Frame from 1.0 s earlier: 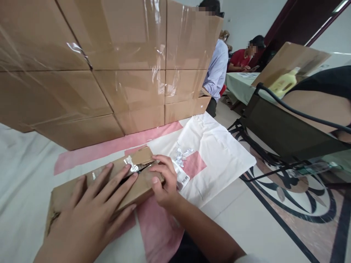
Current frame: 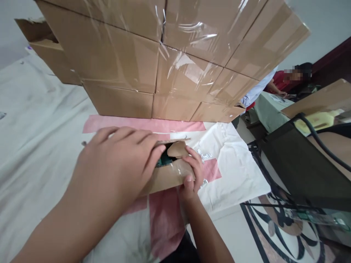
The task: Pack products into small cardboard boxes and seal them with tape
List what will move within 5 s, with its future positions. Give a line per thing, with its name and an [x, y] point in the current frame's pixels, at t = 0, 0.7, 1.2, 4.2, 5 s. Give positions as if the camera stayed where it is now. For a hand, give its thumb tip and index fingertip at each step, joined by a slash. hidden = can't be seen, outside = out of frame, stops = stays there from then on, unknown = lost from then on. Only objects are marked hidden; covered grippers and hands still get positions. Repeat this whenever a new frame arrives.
small long cardboard box: [140, 168] [139, 169] [139, 168] [131, 171] [128, 176]
white handwritten paper note: hidden hidden hidden [213, 128] [212, 136]
left hand: [153, 145]/[148, 145] [168, 173]/[168, 151] [171, 164]/[166, 164] [159, 161]/[169, 162] [155, 165]/[169, 165]
right hand: [187, 175]/[180, 160] [191, 180]/[190, 159] [186, 177]/[189, 159] unknown

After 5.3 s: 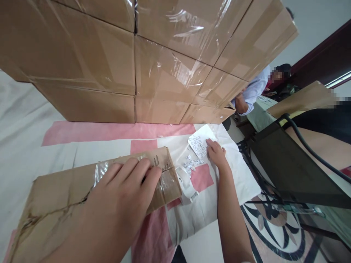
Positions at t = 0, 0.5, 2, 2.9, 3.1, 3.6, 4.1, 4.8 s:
small long cardboard box: [101, 199] [101, 199] [99, 199] [103, 208] stops
white handwritten paper note: [203, 142] [203, 138] [199, 144] [205, 159] stops
left hand: [135, 185]/[152, 182] [137, 183]/[152, 182] [152, 178]/[152, 181] [183, 210]/[193, 193] [183, 210]/[194, 197] [185, 210]/[190, 198] stops
right hand: [209, 146]/[205, 140] [209, 145]/[208, 142] [194, 149]/[190, 145] [194, 186]/[198, 196] [193, 193]/[197, 199] [195, 198]/[200, 208] [194, 206]/[197, 222] [195, 212]/[198, 226]

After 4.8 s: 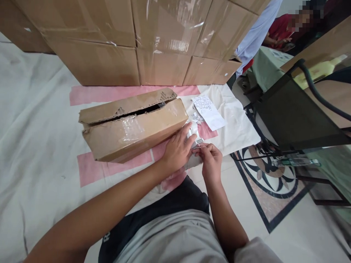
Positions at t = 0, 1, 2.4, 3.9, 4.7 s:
left hand: [195, 146]/[196, 137] [195, 147]/[203, 139] [198, 149]/[205, 143] [197, 147]/[198, 130] [197, 147]/[198, 130]

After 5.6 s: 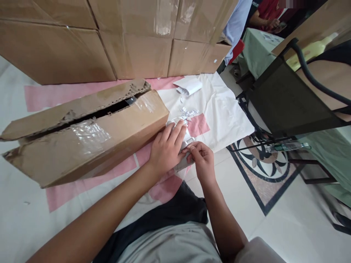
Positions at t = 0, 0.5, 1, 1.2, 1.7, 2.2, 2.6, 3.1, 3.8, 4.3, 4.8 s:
strip of clear tape: hidden hidden hidden hidden hidden hidden hidden [196, 145] [186, 146] [186, 142] [184, 139]
left hand: [187, 146]/[185, 125] [186, 144]/[181, 120] [186, 145]/[182, 121] [185, 146]/[182, 121] [187, 145]/[183, 121] [185, 146]/[183, 123] [185, 146]/[183, 122] [185, 149]/[185, 125] [186, 148]/[182, 125] [182, 145]/[180, 141] [179, 147]/[181, 143]
right hand: [190, 145]/[193, 155] [193, 149]/[198, 159] [206, 140]/[207, 150] [201, 131]/[209, 128] [184, 136]/[198, 117] [182, 132]/[194, 120] [185, 131]/[199, 123] [196, 149]/[210, 142] [191, 149]/[204, 146] [188, 143]/[203, 140] [189, 141]/[204, 136]

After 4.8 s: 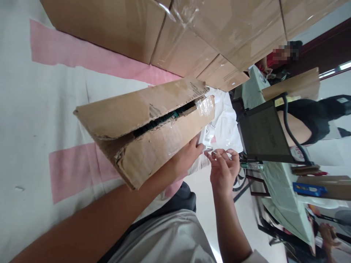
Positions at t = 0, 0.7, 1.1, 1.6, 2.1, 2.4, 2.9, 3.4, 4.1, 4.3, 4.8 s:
small long cardboard box: [149, 128] [149, 128] [149, 128] [149, 128] [149, 128] [149, 128] [149, 128] [149, 128] [150, 123] [146, 121] [155, 123]
strip of clear tape: [209, 150] [207, 142] [207, 149] [204, 154] [205, 146] [207, 146] [210, 148] [223, 144] [176, 91] [157, 85] [149, 107]
left hand: [194, 153]/[197, 150] [194, 144]/[196, 144] [189, 147]/[195, 143] [192, 144]/[196, 143] [194, 143]/[195, 143] [196, 145]/[203, 139] [199, 147]/[205, 143] [227, 146]/[225, 151] [171, 45]/[152, 74] unknown
right hand: [216, 153]/[228, 152] [216, 147]/[227, 146] [211, 148]/[219, 152] [212, 150]/[219, 154] [206, 145]/[215, 147] [205, 144]/[214, 148] [216, 146]/[223, 150] [221, 152]/[219, 154] [195, 117]/[189, 94] [191, 111]/[184, 91] [195, 110]/[189, 90]

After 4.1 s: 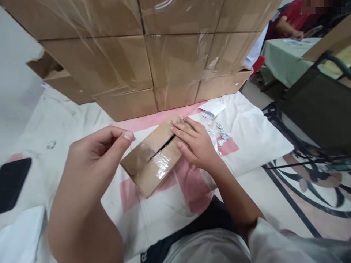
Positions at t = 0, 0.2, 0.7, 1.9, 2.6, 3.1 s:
small long cardboard box: [156, 155] [155, 154] [160, 154] [159, 153] [162, 151] [163, 151]
strip of clear tape: [144, 146] [136, 147] [146, 151] [143, 145] [150, 149] [151, 151]
left hand: [132, 137]/[132, 145] [125, 141]/[122, 150] [142, 161]/[137, 165] [129, 151]/[122, 157] [153, 160]/[144, 158] [143, 166]/[139, 163]

